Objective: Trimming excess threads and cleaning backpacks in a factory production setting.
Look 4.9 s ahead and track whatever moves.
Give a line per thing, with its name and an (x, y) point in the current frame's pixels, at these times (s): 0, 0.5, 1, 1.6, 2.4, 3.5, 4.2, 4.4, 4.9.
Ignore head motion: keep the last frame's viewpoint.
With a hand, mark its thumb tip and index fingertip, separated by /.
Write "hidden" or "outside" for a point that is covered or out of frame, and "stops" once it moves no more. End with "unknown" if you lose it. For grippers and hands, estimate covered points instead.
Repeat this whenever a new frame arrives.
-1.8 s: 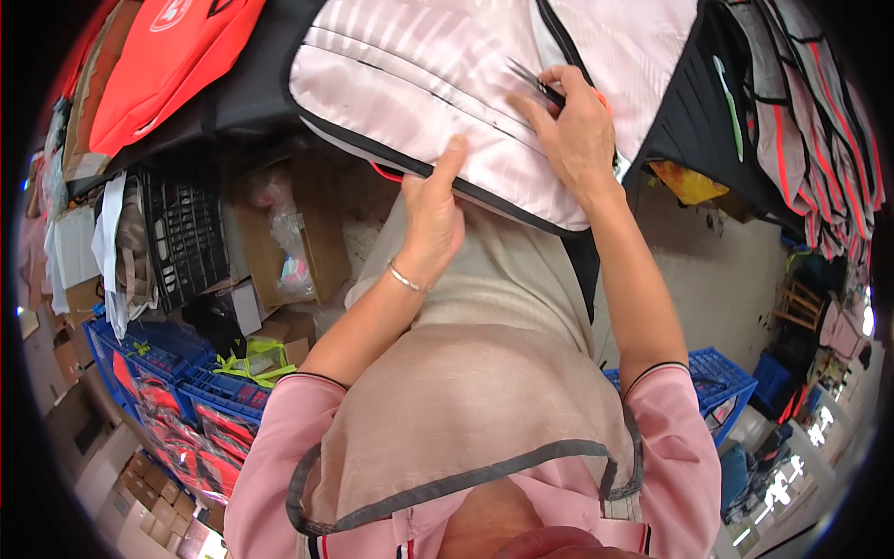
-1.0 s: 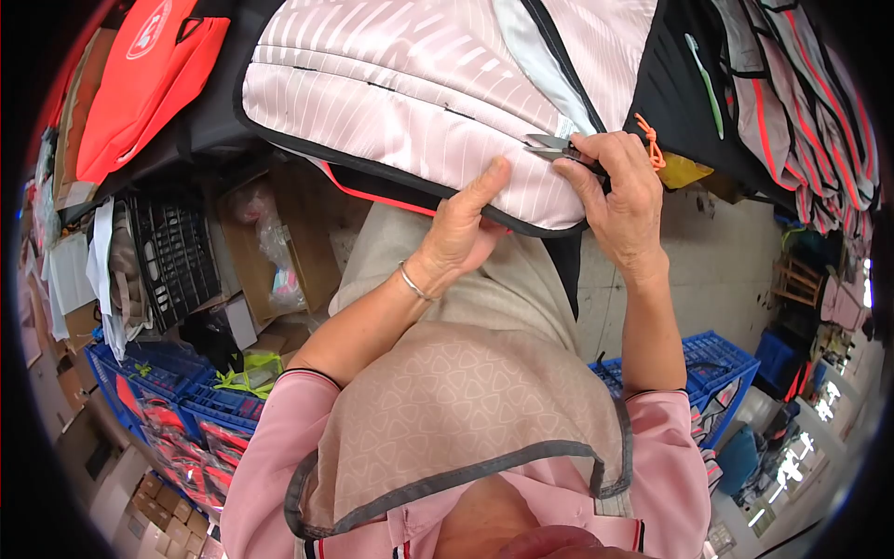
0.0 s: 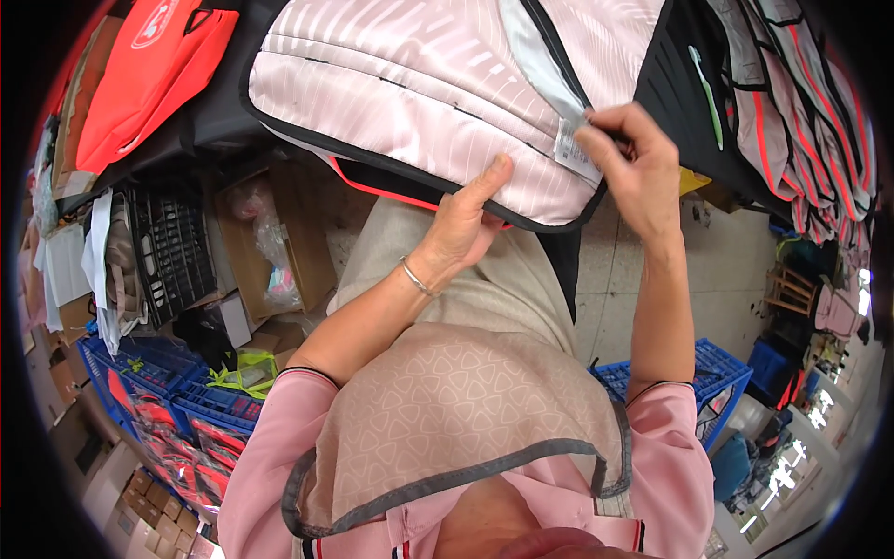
pink patterned backpack with black trim: (468, 67) (472, 57) (477, 45) (491, 27) (476, 45) (456, 64) (476, 72) (480, 79) (488, 95)
thread snips with orange cord: (616, 138) (632, 71) (612, 92) (679, 71) stops
green and white toothbrush: (708, 95) (708, 95) (708, 95) (705, 79) outside outside outside outside (548, 77)
left hand: (505, 159)/(519, 150) (490, 189)/(482, 172) (423, 104)/(394, 36) (415, 7)/outside outside outside outside outside outside
right hand: (576, 135)/(592, 120) (602, 64)/(604, 71) (573, 86)/(590, 80) (698, 88)/(708, 79) outside outside outside outside (565, 89)/(565, 87)

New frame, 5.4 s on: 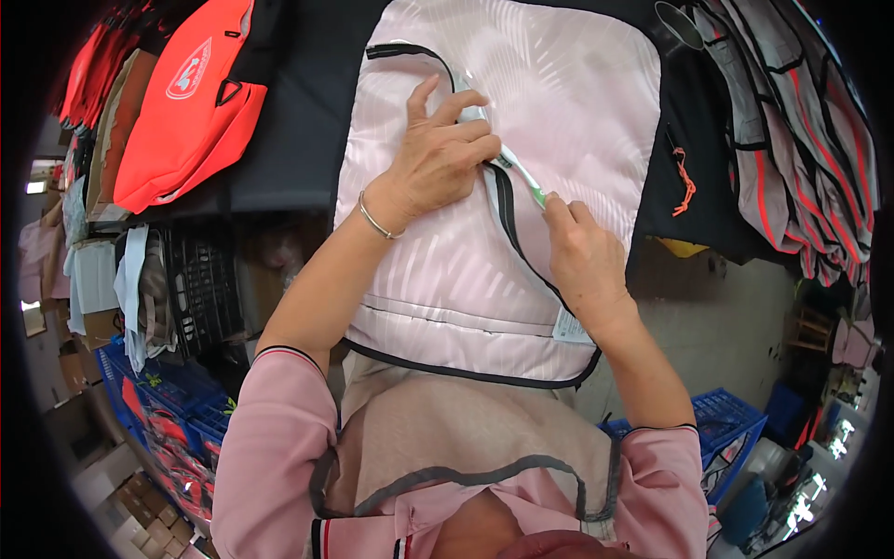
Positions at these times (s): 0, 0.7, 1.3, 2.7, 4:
pink patterned backpack with black trim: (496, 189) (477, 204) (484, 215) (469, 182) (464, 178)
green and white toothbrush: (528, 182) (528, 234) (553, 270) (489, 134) (630, 121)
left hand: (471, 151)/(491, 155) (460, 204)/(476, 212) (484, 267)/(486, 276) (489, 266)/(488, 272) (340, 80)/(349, 62)
right hand: (562, 229)/(555, 200) (560, 282)/(553, 246) (590, 311)/(584, 287) (533, 177)/(522, 149) (615, 146)/(638, 127)

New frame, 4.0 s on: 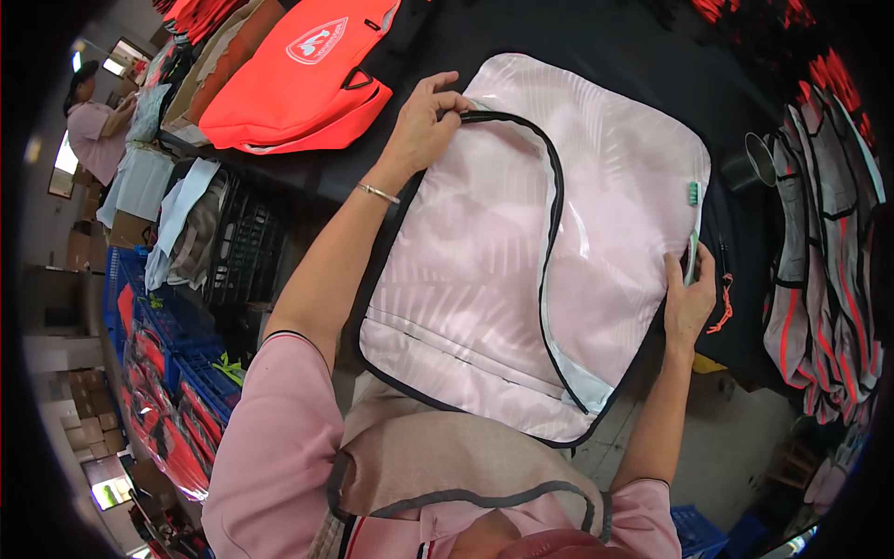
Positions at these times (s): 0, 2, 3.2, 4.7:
pink patterned backpack with black trim: (538, 245) (526, 236) (527, 234) (544, 168)
thread snips with orange cord: (724, 259) (628, 120) (511, 110) (751, 266)
green and white toothbrush: (693, 238) (602, 216) hidden (812, 280)
left hand: (458, 115)/(470, 101) (467, 103)/(461, 103) (470, 106)/(464, 103) (180, 209)/(152, 43)
right hand: (673, 255)/(697, 242) (624, 124)/(614, 105) (511, 117)/(509, 100) (783, 291)/(792, 270)

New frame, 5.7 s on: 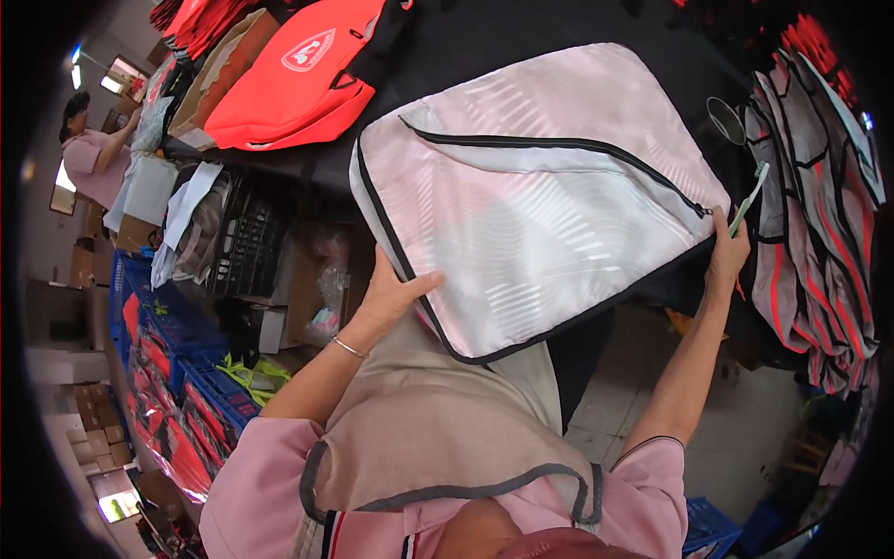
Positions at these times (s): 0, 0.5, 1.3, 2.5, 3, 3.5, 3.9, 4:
pink patterned backpack with black trim: (538, 196) (539, 160) (527, 193) (507, 174) (519, 201) stops
green and white toothbrush: (749, 201) (743, 240) (721, 126) (616, 85) (516, 100) (515, 85) (499, 117) (505, 129)
left hand: (436, 276)/(402, 230) (375, 110)/(380, 95) (406, 83)/(417, 64) (442, 165)/(442, 157) (498, 90)/(511, 61) (504, 97)/(512, 66) (496, 96)/(508, 65) (495, 92)/(506, 57)
right hand: (717, 205)/(728, 202) (724, 277)/(728, 264) (739, 131)/(741, 131) (630, 102)/(622, 101) (533, 143)/(538, 119) (528, 119)/(534, 110) (524, 161)/(522, 148) (535, 173)/(531, 155)

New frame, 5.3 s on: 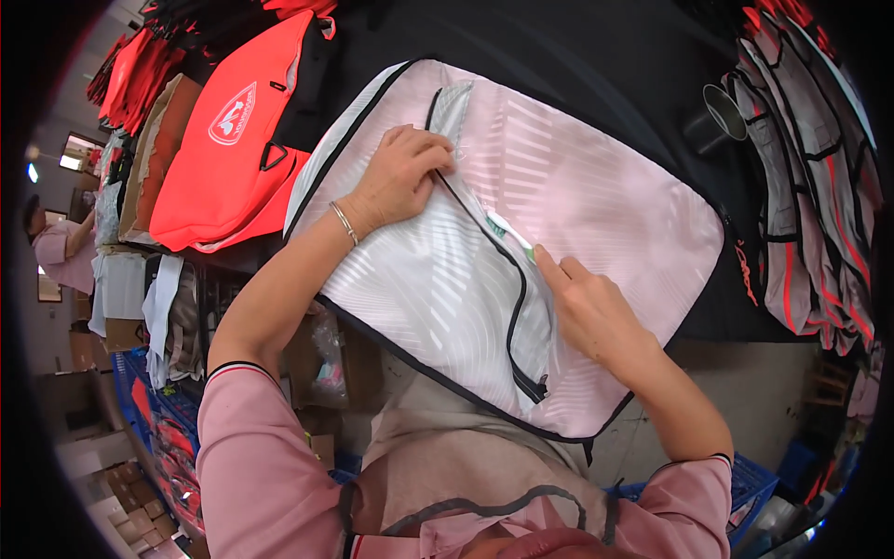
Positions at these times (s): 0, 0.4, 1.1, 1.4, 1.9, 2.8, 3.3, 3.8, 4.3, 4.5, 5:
pink patterned backpack with black trim: (506, 245) (495, 258) (490, 279) (491, 284) (498, 288) (494, 301) (502, 294) (501, 294) (504, 283) (526, 265) (503, 275)
green and white toothbrush: (522, 243) (492, 220) (553, 341) (555, 363) (564, 392) (573, 409) (564, 413) (568, 418) (564, 424) (568, 394) (760, 265)
left hand: (426, 174)/(440, 167) (453, 270)/(468, 261) (440, 259)/(448, 260) (426, 249)/(442, 250) (466, 283)/(515, 269) (498, 412)/(525, 400) (534, 388)/(537, 390) (542, 383)/(542, 384) (540, 384)/(538, 386) (533, 378)/(533, 380) (499, 424)/(514, 419)
right hand: (567, 294)/(542, 249) (533, 264)/(514, 221) (594, 382)/(572, 339) (581, 413)/(574, 368) (570, 431)/(574, 389) (582, 445)/(587, 412) (560, 459)/(572, 424) (555, 459)/(573, 424) (554, 467)/(570, 433) (561, 443)/(575, 410) (751, 274)/(755, 256)

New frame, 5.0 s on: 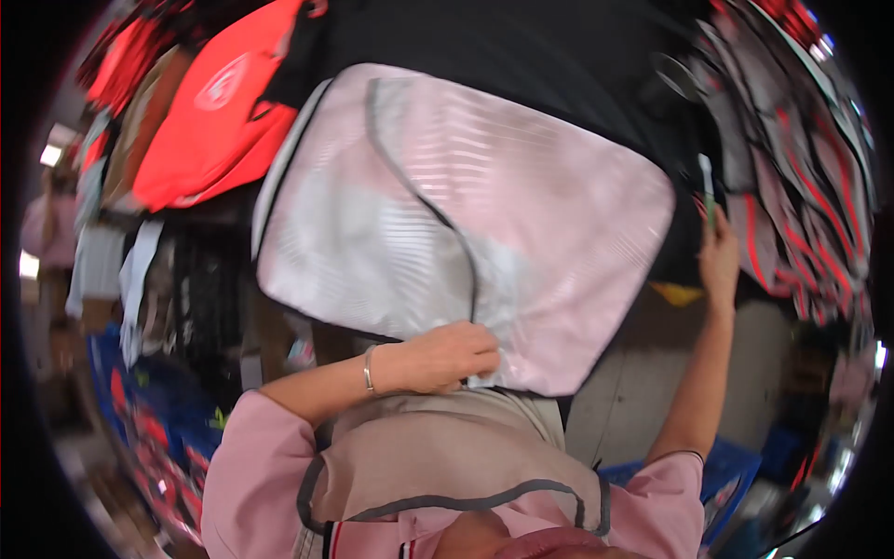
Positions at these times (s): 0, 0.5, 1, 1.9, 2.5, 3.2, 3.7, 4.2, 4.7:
pink patterned backpack with black trim: (461, 224) (458, 220) (459, 243) (467, 244) (471, 251) (480, 256) (482, 253) (500, 255) (484, 245)
green and white toothbrush: (708, 196) (678, 136) stops
left hand: (465, 372)/(479, 365) (300, 222)/(305, 205) (317, 283)/(292, 257) (327, 291)/(303, 258) (409, 96)/(405, 90) (402, 112)/(400, 117) (396, 105)/(378, 97) (394, 108)/(389, 100) (413, 133)/(397, 111)
right hand: (708, 222)/(711, 207) (701, 146)/(708, 131) (465, 112)/(465, 105) (461, 42)/(464, 61) (485, 95)/(493, 105) (479, 102)/(490, 115) (622, 62)/(629, 65) (697, 139)/(699, 138) (691, 201)/(688, 186)

